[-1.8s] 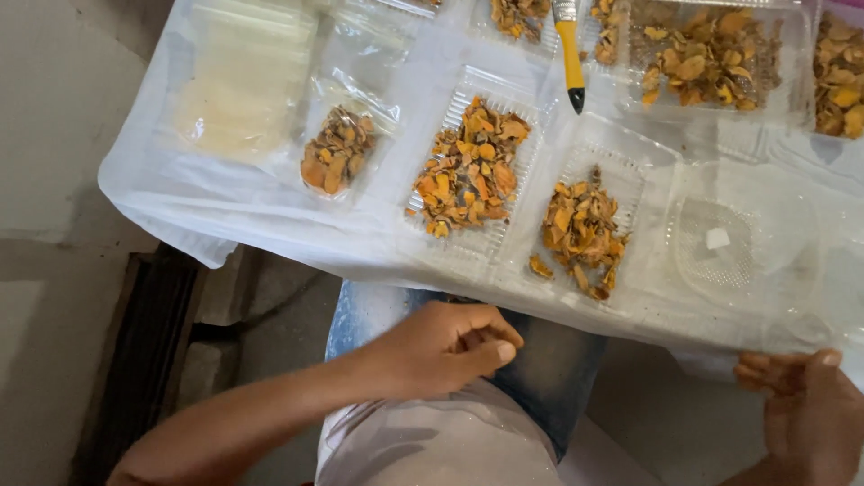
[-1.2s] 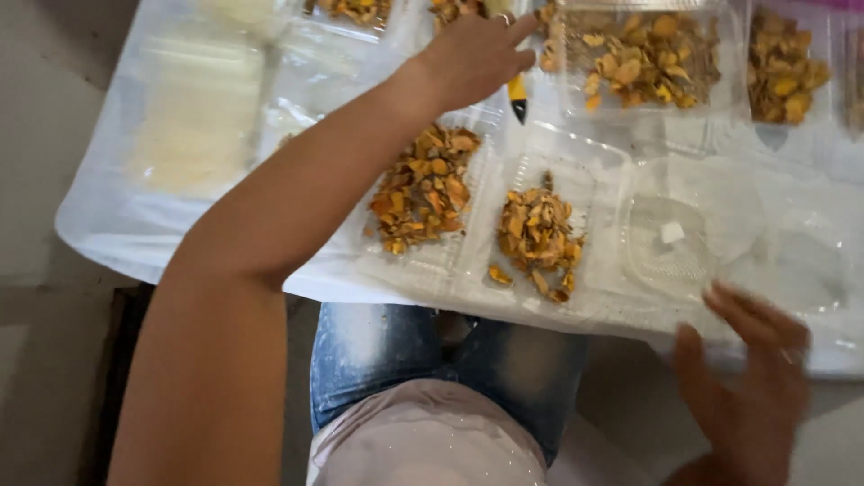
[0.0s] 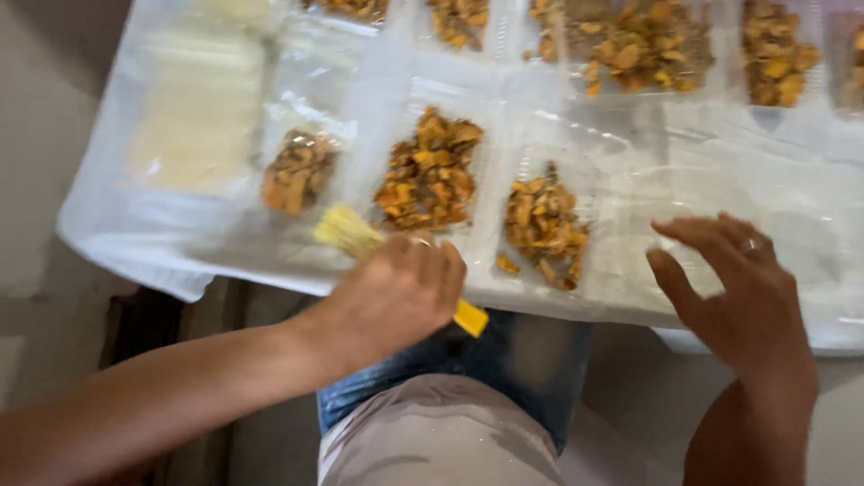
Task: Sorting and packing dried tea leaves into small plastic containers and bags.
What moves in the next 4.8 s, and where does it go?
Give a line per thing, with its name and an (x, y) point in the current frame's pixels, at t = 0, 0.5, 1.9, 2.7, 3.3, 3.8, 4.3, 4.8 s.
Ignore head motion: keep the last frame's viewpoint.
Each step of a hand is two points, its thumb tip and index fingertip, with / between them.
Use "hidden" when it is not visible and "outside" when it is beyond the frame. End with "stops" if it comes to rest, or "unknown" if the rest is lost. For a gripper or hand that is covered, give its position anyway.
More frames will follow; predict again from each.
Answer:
yellow-handled brush: (405, 270) (458, 297) (493, 271) (451, 269) (492, 244) (464, 254) (512, 277) (533, 271)
dried orange-brown slice: hidden hidden hidden (571, 235) (614, 237) hidden hidden hidden
left hand: (432, 255)/(434, 259) (469, 277)/(468, 302) (515, 271)/(527, 244) (479, 264)/(478, 237) (520, 249)/(521, 235) (489, 244)/(485, 219) (527, 273)/(528, 245) (538, 273)/(543, 265)
right hand: (655, 257)/(657, 230) (550, 196)/(546, 183) (680, 220)/(681, 213) (585, 239)/(589, 236) (632, 245)/(635, 234) (579, 262)/(582, 238) (603, 229)/(603, 214) (689, 219)/(675, 217)

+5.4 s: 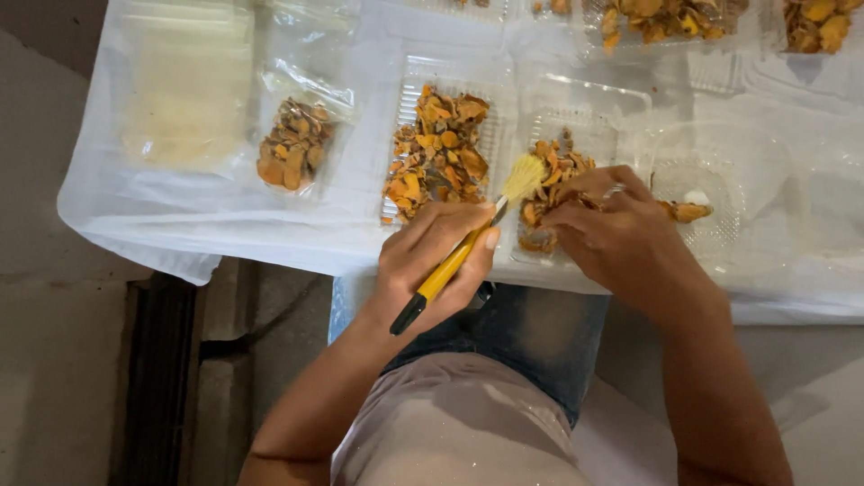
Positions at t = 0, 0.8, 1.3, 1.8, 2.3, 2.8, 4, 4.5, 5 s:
yellow-handled brush: (468, 243) (524, 270) (485, 251) (537, 265) (489, 248) (484, 250) (511, 256) (493, 257) (550, 262)
left hand: (491, 236)/(491, 216) (545, 260)/(547, 247) (507, 245)/(508, 223) (550, 263)/(547, 245) (513, 241)/(511, 222) (510, 243)/(506, 219) (533, 248)/(530, 238) (518, 244)/(516, 224) (562, 264)/(559, 247)
right hand: (557, 226)/(549, 221) (692, 186)/(702, 186) (603, 219)/(606, 204) (616, 210)/(612, 207) (715, 212)/(728, 208) (589, 174)/(582, 155) (735, 178)/(745, 178) (575, 226)/(569, 207) (622, 193)/(618, 187)

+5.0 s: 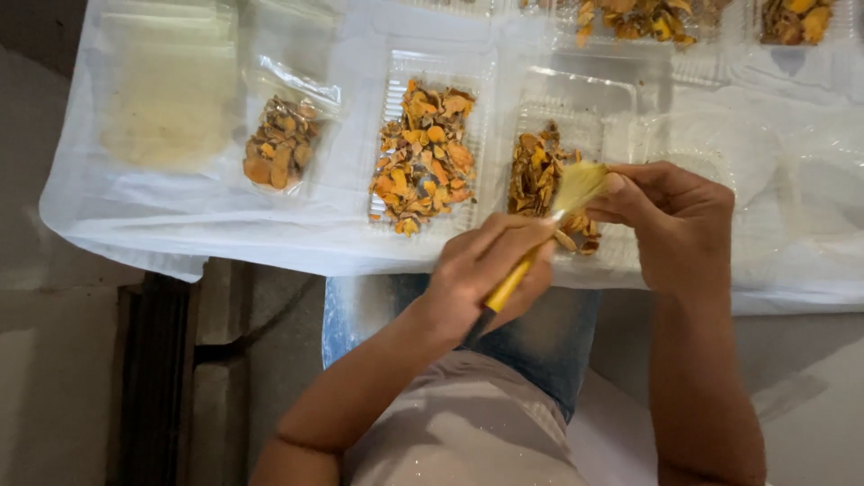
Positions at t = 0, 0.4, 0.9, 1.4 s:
yellow-handled brush: (533, 252) (510, 253) (490, 256) (496, 260)
left hand: (545, 254)/(542, 238) (535, 250)/(535, 234) (514, 241)/(514, 225) (520, 249)/(517, 236)
right hand: (604, 183)/(601, 178) (683, 161)/(683, 165) (590, 217)/(577, 200) (600, 187)/(602, 189)

